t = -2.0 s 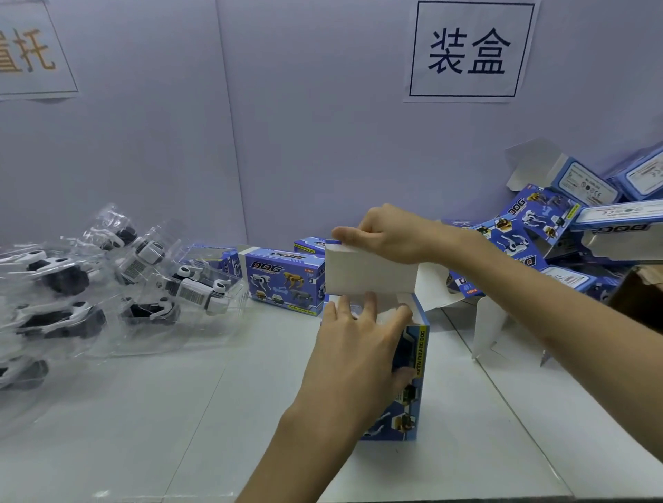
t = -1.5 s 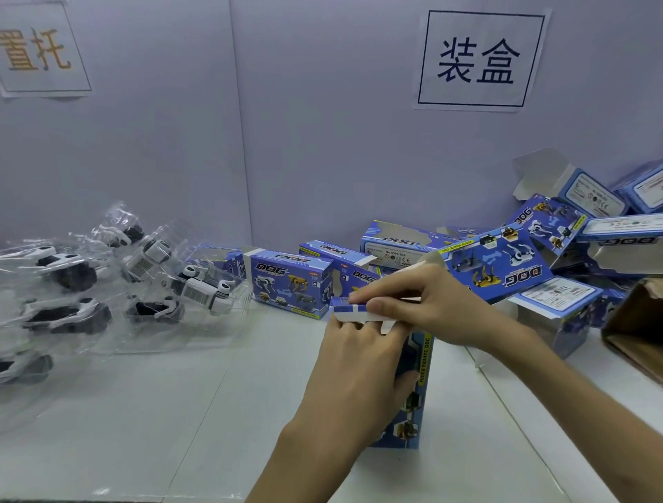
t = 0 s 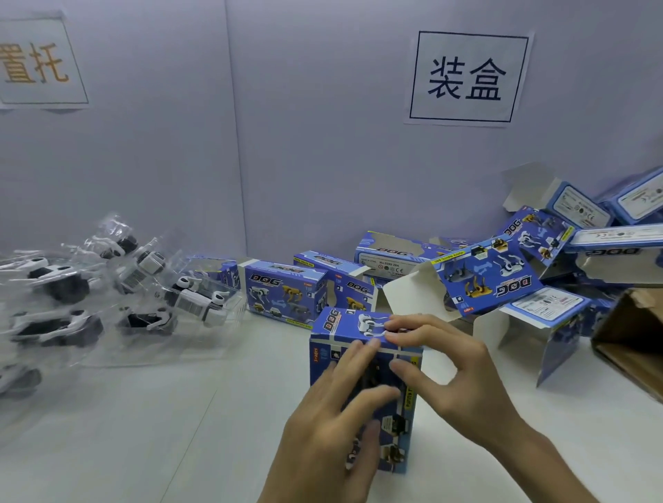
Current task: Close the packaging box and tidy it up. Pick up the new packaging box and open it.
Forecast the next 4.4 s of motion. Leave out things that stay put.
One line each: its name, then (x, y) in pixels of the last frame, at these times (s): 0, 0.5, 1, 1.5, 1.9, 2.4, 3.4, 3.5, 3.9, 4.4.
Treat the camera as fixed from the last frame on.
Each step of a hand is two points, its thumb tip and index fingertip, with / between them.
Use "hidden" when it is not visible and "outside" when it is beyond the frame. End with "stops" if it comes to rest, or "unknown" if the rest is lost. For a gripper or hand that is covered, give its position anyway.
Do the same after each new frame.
blue DOG toy box: (368, 389) (367, 391) (365, 390) (388, 392) (542, 346) outside hidden hidden hidden hidden
blue DOG toy box: (539, 327) (539, 327) (539, 327) (539, 327) (539, 327) (539, 327) (430, 353) (393, 374) (339, 381) (347, 394)
left hand: (379, 422)/(399, 392) (323, 360)/(333, 325) (330, 345)/(329, 327) (384, 449)/(384, 367) (393, 464)/(373, 378) (391, 459)/(373, 369) (383, 422)/(360, 391) (363, 409)/(342, 385) (318, 457)/(302, 438) (293, 438)/(294, 433)
right hand: (392, 355)/(385, 339) (394, 359)/(386, 342) (397, 356)/(385, 342) (458, 331)/(413, 361) (624, 375)/(578, 367) (527, 386)/(551, 364) (453, 366)/(463, 353) (444, 390)/(445, 368) (360, 428)/(379, 408) (395, 405)/(396, 399)

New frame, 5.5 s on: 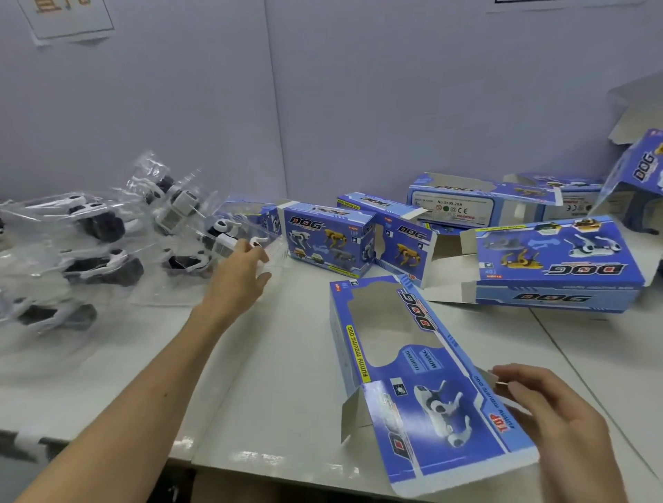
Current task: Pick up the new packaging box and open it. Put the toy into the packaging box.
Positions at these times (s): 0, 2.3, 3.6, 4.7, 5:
blue DOG toy box: (404, 358) (371, 363) (375, 366) (378, 362) (333, 368)
robot dog toy in clear plastic tray: (232, 242) outside (581, 406) (543, 384) (505, 348)
left hand: (268, 273)/(262, 259) (364, 421)/(405, 303) (404, 422)/(418, 315) (398, 410)/(412, 311) (353, 401)/(376, 297)
right hand: (512, 381)/(496, 378) outside (606, 383)/(554, 350) (594, 383)/(587, 343) (522, 394)/(563, 296)

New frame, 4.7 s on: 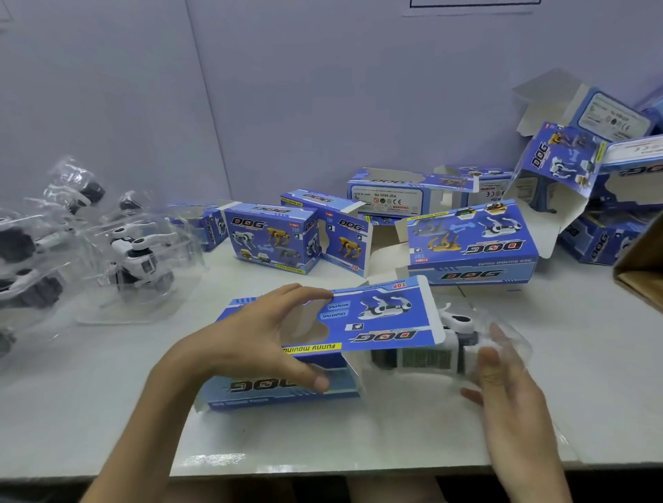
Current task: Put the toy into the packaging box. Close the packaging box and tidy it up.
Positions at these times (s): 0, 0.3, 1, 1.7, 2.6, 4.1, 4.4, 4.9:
blue DOG toy box: (298, 347) (251, 358) (289, 347) (283, 350) (292, 346) (299, 350) (302, 350) (306, 346)
robot dog toy in clear plastic tray: (440, 347) (398, 321) (310, 200) (281, 211) (288, 217) (296, 282) (300, 278) (312, 270)
left hand: (325, 389)/(341, 298) (278, 386)/(304, 288) (258, 325)/(293, 284) (305, 338)/(260, 295) (287, 343)/(259, 296) (268, 316)/(277, 265) (270, 316)/(289, 285) (314, 292)/(309, 279)
right hand: (482, 341)/(485, 309) (420, 358)/(454, 270) (334, 146)/(345, 110) (284, 160)/(297, 134) (309, 211)/(302, 94) (320, 259)/(277, 266) (336, 234)/(337, 194) (343, 257)/(338, 217)

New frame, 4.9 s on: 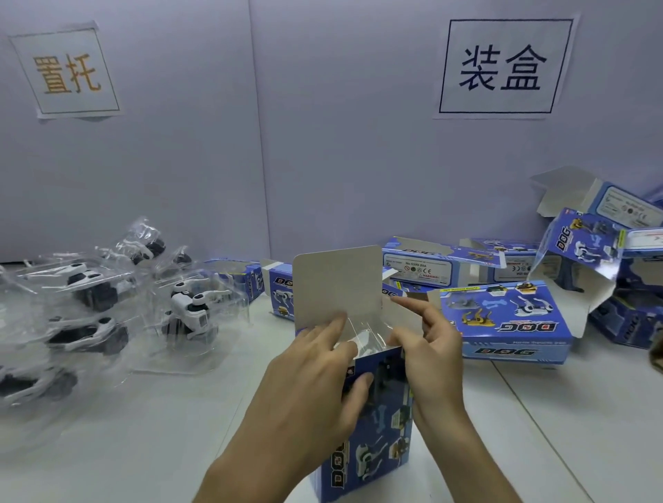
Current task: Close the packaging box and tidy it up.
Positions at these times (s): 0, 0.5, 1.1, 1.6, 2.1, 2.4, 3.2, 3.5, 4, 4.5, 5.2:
blue DOG toy box: (363, 415) (365, 415) (364, 423) (369, 420) (368, 424) stops
left hand: (375, 365)/(367, 350) (418, 371)/(401, 310) (401, 386)/(390, 343) (398, 366)/(390, 314) (411, 399)/(396, 333) (408, 393)/(392, 340) (411, 394)/(397, 337) (412, 392)/(404, 333) (413, 395)/(402, 336) (411, 392)/(401, 323) (389, 404)/(381, 376)
right hand: (392, 330)/(391, 295) (392, 324)/(378, 314) (398, 333)/(396, 309) (384, 322)/(368, 309) (386, 328)/(370, 317) (428, 240)/(404, 244) (288, 247)/(354, 259) (298, 257)/(358, 259) (296, 259)/(357, 256) (302, 280)/(354, 280) (349, 341)/(314, 325)

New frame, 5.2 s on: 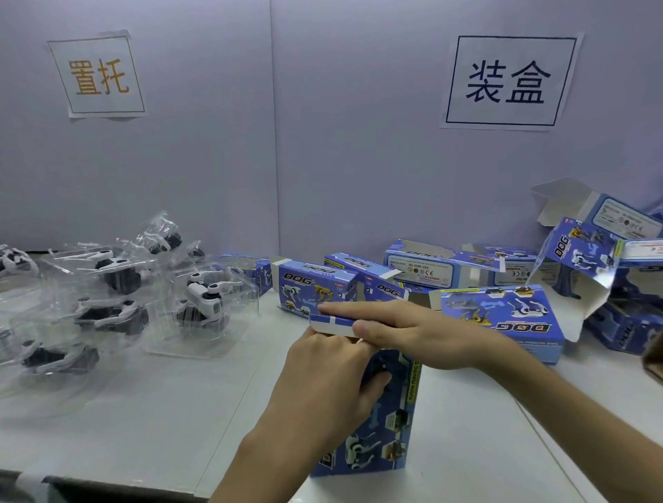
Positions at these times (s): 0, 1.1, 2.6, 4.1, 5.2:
blue DOG toy box: (368, 399) (369, 394) (369, 389) (420, 372) hidden
left hand: (388, 381)/(381, 357) (371, 415)/(384, 416) (349, 381)/(364, 341) (436, 426)/(418, 332) (421, 454)/(429, 433)
right hand: (354, 323)/(322, 309) (358, 335)/(321, 322) (389, 353)/(375, 325) (503, 327)/(445, 335) (550, 333)/(569, 339)

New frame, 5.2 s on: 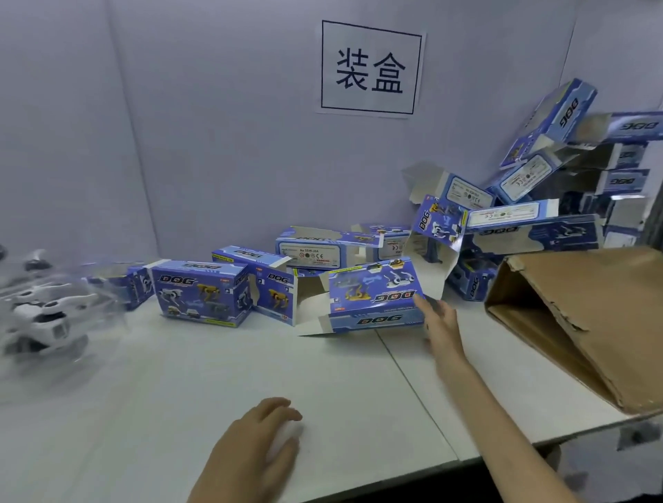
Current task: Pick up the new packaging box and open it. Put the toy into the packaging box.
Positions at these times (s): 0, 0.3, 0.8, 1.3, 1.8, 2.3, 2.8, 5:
blue DOG toy box: (375, 296) (382, 292) (303, 342) (271, 343) (260, 338) (256, 353) (261, 357) hidden
robot dog toy in clear plastic tray: (50, 319) (50, 319) (50, 319) (50, 319) (50, 319) (50, 319) (50, 319) (158, 335)
left hand: (303, 433)/(312, 411) (297, 426)/(302, 425) (212, 371)/(244, 391) (199, 383)/(178, 371) (167, 371)/(204, 409) (222, 394)/(223, 393) (215, 391)/(218, 380) unknown
right hand: (412, 295)/(429, 298) (414, 293)/(431, 293) (360, 378)/(364, 348) (326, 363)/(351, 322) (286, 368)/(275, 327) (280, 366)/(297, 341) (311, 366)/(312, 362) (189, 361)/(172, 352)

